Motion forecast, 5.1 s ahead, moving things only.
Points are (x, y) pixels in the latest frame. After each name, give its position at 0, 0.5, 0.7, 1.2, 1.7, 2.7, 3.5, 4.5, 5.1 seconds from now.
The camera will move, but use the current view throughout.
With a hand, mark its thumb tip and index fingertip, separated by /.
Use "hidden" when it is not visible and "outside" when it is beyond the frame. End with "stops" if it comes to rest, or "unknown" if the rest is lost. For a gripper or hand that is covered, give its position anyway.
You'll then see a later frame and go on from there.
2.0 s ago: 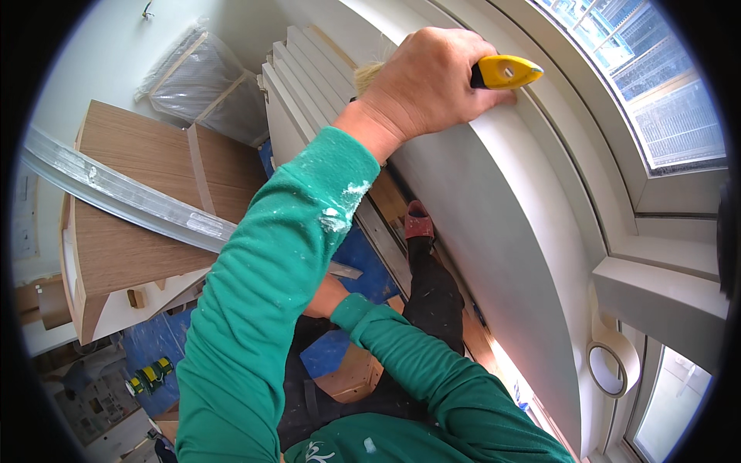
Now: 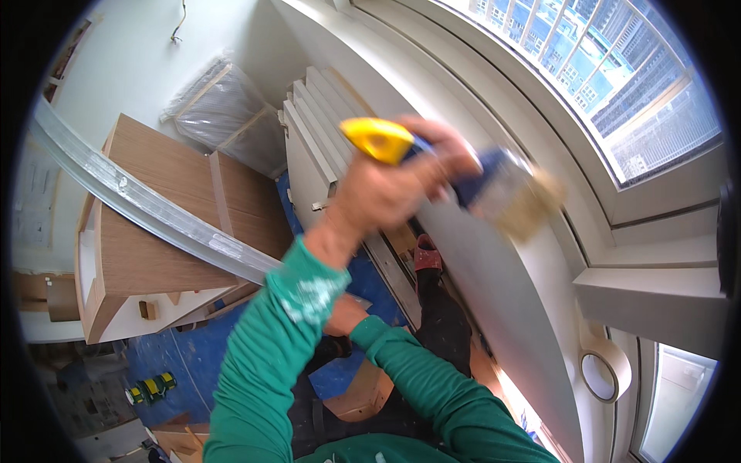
paintbrush with yellow and blue handle: (465, 174) (415, 140) (437, 108) (446, 109) stops
left hand: (460, 147)/(453, 135) (441, 130)/(449, 108) (467, 109)/(467, 92) (480, 116)/(470, 102) (481, 116)/(469, 101) (484, 114)/(470, 103) (485, 120)/(472, 97) (483, 113)/(469, 99) (482, 114)/(469, 104)

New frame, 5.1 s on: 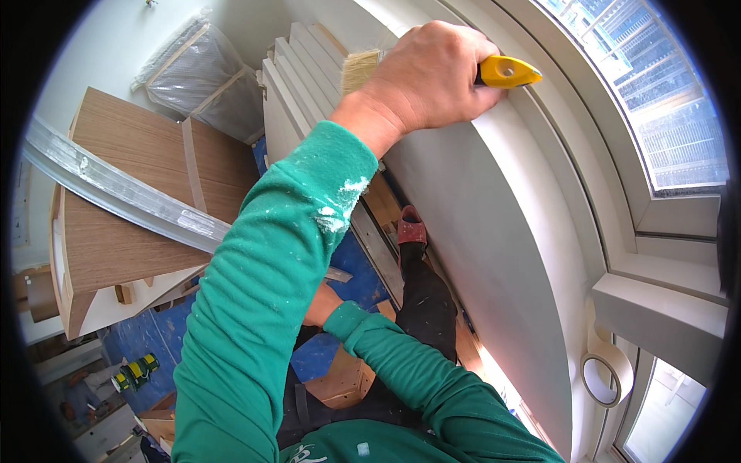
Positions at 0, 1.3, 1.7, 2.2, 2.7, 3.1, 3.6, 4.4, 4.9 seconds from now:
paintbrush with yellow and blue handle: (461, 73) (453, 70) (457, 74) (450, 65) (449, 61) (461, 72) (451, 62) (335, 1) (530, 198)
left hand: (503, 84)/(487, 71) (479, 75)/(484, 60) (481, 81)/(487, 66) (482, 72)/(483, 58) (485, 65)/(475, 59) (493, 75)/(485, 64) (487, 74)/(484, 58) outside (550, 143)/(522, 155)
right hand: (284, 301)/(279, 294) (286, 300)/(281, 290) (286, 301)/(283, 294) (286, 300)/(282, 292) (288, 302)/(284, 293) (291, 302)/(289, 295) (289, 301)/(287, 294) (297, 303)/(296, 295) (306, 294)/(303, 283)

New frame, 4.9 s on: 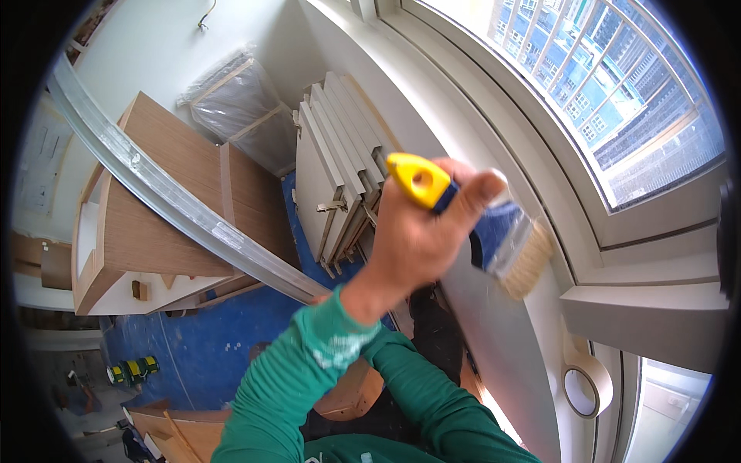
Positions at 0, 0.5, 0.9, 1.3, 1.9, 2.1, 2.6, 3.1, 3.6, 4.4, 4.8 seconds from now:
paintbrush with yellow and blue handle: (475, 219) (365, 100) (270, 149) (222, 382) (254, 411) (256, 413) (254, 412) (255, 410) (257, 416) stops
left hand: (481, 176)/(473, 189) (353, 60)/(363, 85) (272, 147)/(275, 146) (225, 379)/(224, 370) (259, 403)/(258, 404) (260, 403)/(259, 405) (259, 402)/(259, 404) (259, 402)/(258, 403) (262, 407)/(259, 407) stops
right hand: (314, 319)/(312, 309) (309, 316)/(308, 305) (320, 309)/(319, 300) (353, 296)/(345, 286) (493, 135)/(503, 113) (494, 130)/(506, 111) (489, 128)/(507, 113) (484, 115)/(496, 101) (440, 71)/(458, 55) (410, 44)/(428, 31) (416, 42)/(432, 30)

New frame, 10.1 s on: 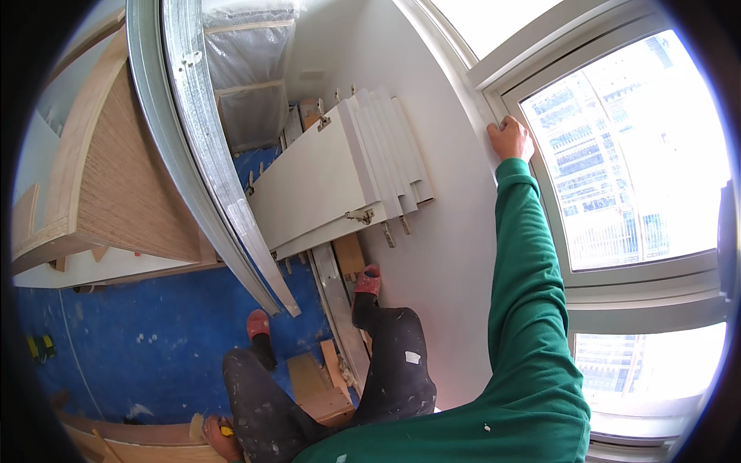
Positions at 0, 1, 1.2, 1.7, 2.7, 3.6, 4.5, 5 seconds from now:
paintbrush with yellow and blue handle: (217, 429) (216, 430) (214, 430) (214, 426) (212, 420) (206, 403) (223, 406) (225, 423)
left hand: (223, 421)/(219, 420) (223, 421)/(219, 421) (223, 422)/(219, 421) (220, 416)/(213, 415) (219, 411)/(214, 411) (206, 391)/(209, 398) (224, 398)/(221, 400) (225, 413)/(224, 418)
right hand: (496, 129)/(503, 131) (495, 131)/(501, 131) (486, 115)/(495, 115) (492, 129)/(500, 129) (493, 194)/(502, 187) (478, 218)/(487, 188) (499, 227)/(506, 196) (497, 244)/(505, 210)

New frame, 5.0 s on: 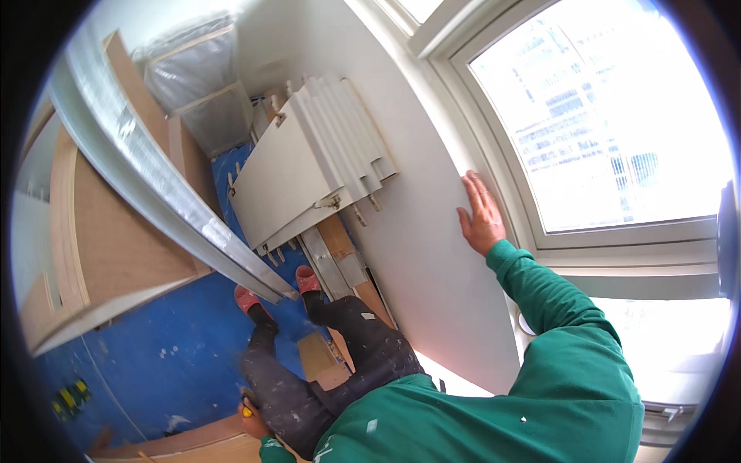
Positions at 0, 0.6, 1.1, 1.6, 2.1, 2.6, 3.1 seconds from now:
paintbrush with yellow and blue handle: (248, 409) (232, 383) (458, 250) (408, 121) (470, 154) (346, 152) hidden
left hand: (245, 399)/(246, 404) (232, 375)/(234, 376) (439, 264)/(454, 251) (410, 146)/(416, 140) (459, 160)/(468, 155) (351, 157)/(341, 153) unknown
right hand: (464, 211)/(466, 177) (460, 216)/(461, 185) (356, 351)/(347, 336) (373, 350)/(366, 336) (345, 238)/(333, 224) (458, 128)/(458, 112) (444, 108)/(448, 100)

